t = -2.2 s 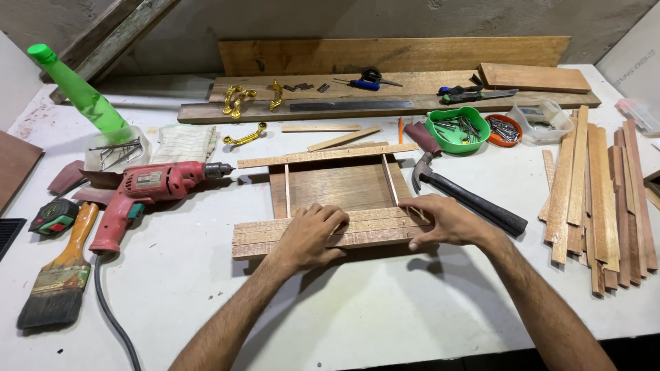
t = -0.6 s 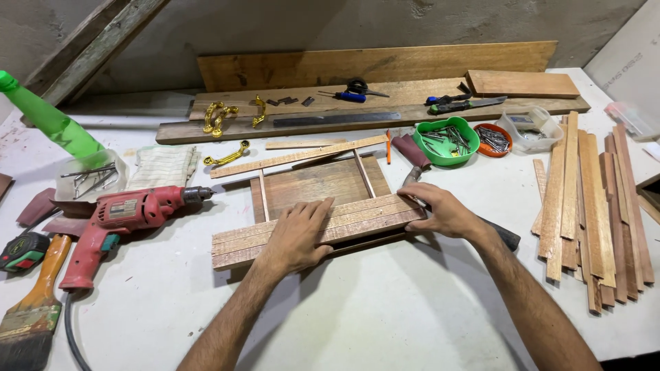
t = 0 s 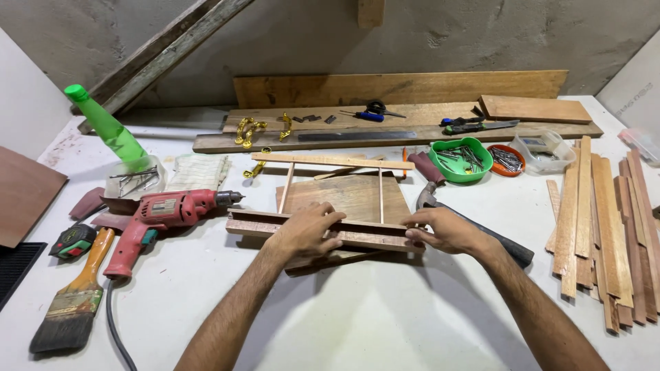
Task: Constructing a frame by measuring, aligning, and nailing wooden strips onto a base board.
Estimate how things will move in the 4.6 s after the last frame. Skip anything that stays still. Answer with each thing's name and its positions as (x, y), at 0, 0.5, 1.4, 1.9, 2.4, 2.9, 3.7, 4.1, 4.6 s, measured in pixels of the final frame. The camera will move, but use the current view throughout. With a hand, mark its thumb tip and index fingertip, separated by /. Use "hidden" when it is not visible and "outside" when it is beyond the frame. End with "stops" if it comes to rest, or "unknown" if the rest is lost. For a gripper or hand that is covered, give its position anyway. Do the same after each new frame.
wooden strip frame: (330, 201) (332, 207) (355, 206) (354, 198) (339, 209) (347, 240) (357, 246) stops
gold metal handle: (258, 165) (258, 165) (258, 165) (258, 165) (258, 165) (258, 165) (249, 148) (254, 123) (261, 131)
gold metal handle: (286, 127) (286, 127) (286, 127) (286, 127) (286, 127) (286, 127) (286, 127) (280, 123) (270, 131)
left hand: (333, 237)/(339, 217) (352, 263)/(345, 217) (318, 224)/(341, 202) (339, 197)/(309, 162) (316, 201)/(304, 157) (332, 228)/(346, 185) (261, 166)/(256, 162) (248, 133)/(250, 130) (253, 132)/(253, 135)
right hand: (408, 239)/(403, 221) (393, 213)/(390, 207) (402, 191)/(401, 192) (401, 214)/(397, 217) (380, 219)/(401, 219) (363, 220)/(371, 212) (282, 159)/(278, 149) (286, 130)/(278, 125) (275, 134)/(268, 132)

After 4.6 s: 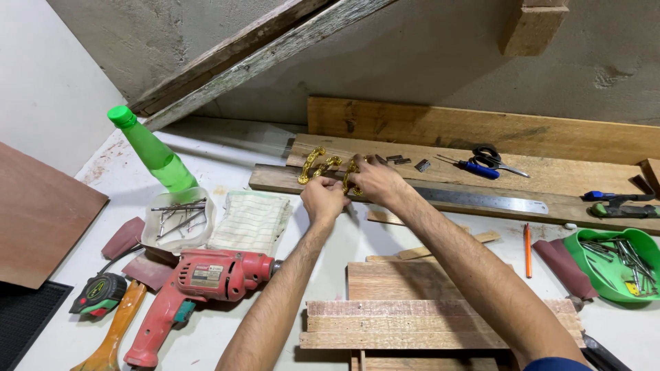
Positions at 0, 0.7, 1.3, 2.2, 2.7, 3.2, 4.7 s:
wooden strip frame: (438, 332) (438, 332) (421, 313) (407, 298) (406, 301) (405, 294) (387, 286)
gold metal handle: (358, 177) (372, 170) stops
left hand: (339, 182)/(338, 184) (393, 227)/(391, 221) (460, 336)/(470, 311) (501, 312)/(492, 290) (496, 309)/(487, 297) (495, 308)/(486, 294) outside
right hand: (366, 185)/(356, 180) (396, 226)/(389, 214) (569, 360)/(558, 328) (569, 302)/(569, 281) (575, 305)/(572, 284) (571, 302)/(570, 284) outside

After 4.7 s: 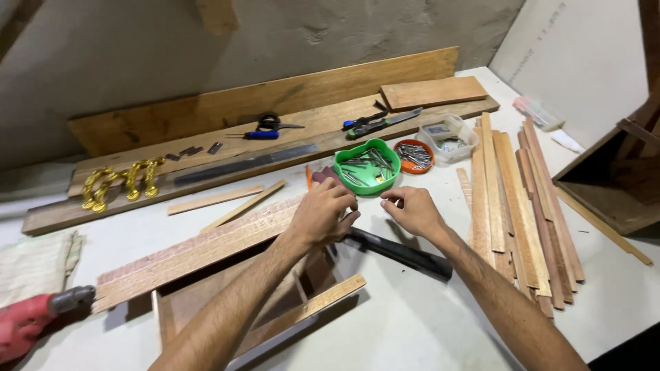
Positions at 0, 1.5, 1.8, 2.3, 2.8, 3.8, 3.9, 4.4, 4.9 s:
black-handled claw hammer: (387, 247) (387, 247) (387, 247) (384, 243) (363, 243) (326, 260) (325, 260) stops
small nail: hidden (422, 161) (371, 182) (270, 223) (273, 238) stops
left hand: (356, 216)/(352, 212) (412, 168)/(418, 165) (371, 196)/(385, 187) (272, 224)/(269, 219) (273, 237)/(272, 236) stops
right hand: (383, 203)/(382, 195) (422, 168)/(415, 167) (388, 209)/(390, 202) (370, 252)/(377, 236) (349, 230)/(351, 237) (308, 246)/(311, 257) (307, 246)/(310, 256) (297, 255)/(300, 255) (296, 255)/(303, 257)

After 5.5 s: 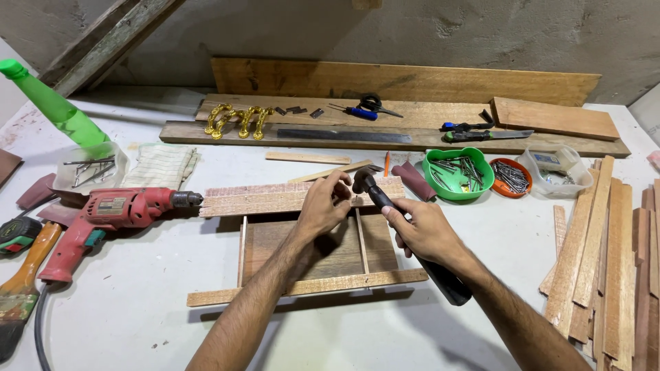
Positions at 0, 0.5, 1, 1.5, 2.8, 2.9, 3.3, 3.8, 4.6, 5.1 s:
wooden strip frame: (303, 234) (305, 235) (305, 235) (305, 233) (294, 223) stops
black-handled claw hammer: (408, 230) (408, 229) (410, 232) (413, 234) (470, 252) (477, 253) (481, 252) (486, 269) stops
left hand: (346, 201)/(349, 185) (345, 201)/(345, 192) (347, 202)/(344, 193) (347, 203)/(344, 193) (407, 218)/(411, 209) (428, 230)/(431, 221) (467, 241)/(473, 234) (506, 192)/(508, 190) (524, 169)/(528, 158) (546, 185)/(544, 178)
right hand: (384, 212)/(382, 215) (385, 208)/(385, 221) (387, 217)/(389, 230) (387, 216)/(387, 225) (464, 254)/(474, 248) (475, 260)/(486, 254) (483, 257)/(497, 250) (529, 193)/(531, 190) (535, 168)/(531, 164) (541, 186)/(548, 175)

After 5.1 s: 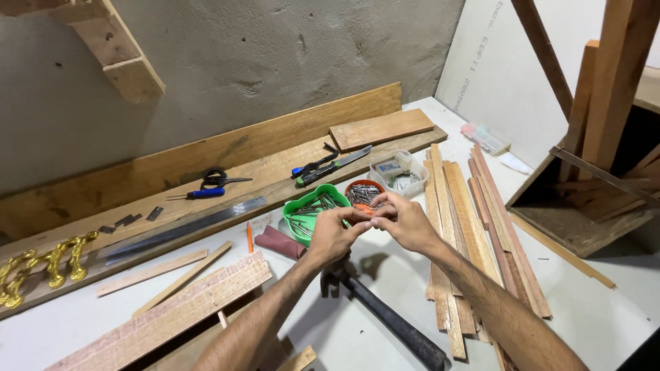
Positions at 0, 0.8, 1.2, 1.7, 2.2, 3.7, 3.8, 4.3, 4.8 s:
wooden strip frame: (175, 330) (175, 330) (175, 330) (175, 330) (230, 323) (239, 324) stops
black-handled claw hammer: (382, 311) (389, 296) (296, 337) outside outside outside outside outside outside
small nail: (371, 218) (270, 308) outside outside outside outside outside outside outside
left hand: (371, 222)/(369, 215) (271, 314)/(270, 304) outside outside outside outside outside outside outside
right hand: (373, 220)/(375, 207) (360, 298)/(372, 285) (248, 347)/(246, 335) outside outside outside outside outside outside

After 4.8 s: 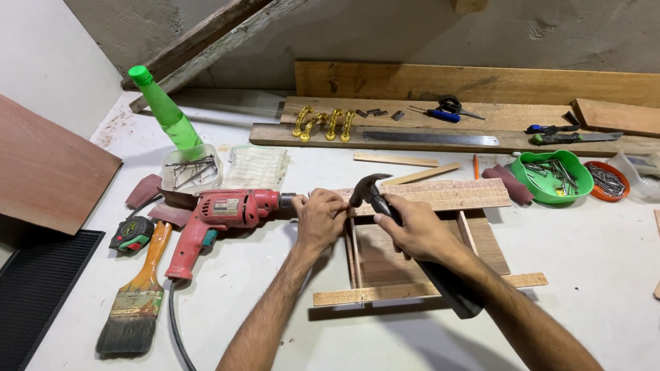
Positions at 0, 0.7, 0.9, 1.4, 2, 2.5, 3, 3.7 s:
left hand: (352, 211)/(348, 210) (349, 212)/(348, 210) (349, 212)/(348, 211) (349, 214)/(347, 211) (337, 217)/(338, 213) stops
right hand: (376, 218)/(379, 213) (373, 223)/(375, 211) (375, 221)/(376, 209) (382, 213)/(385, 204) (371, 221)/(374, 199) (371, 224)/(375, 209) stops

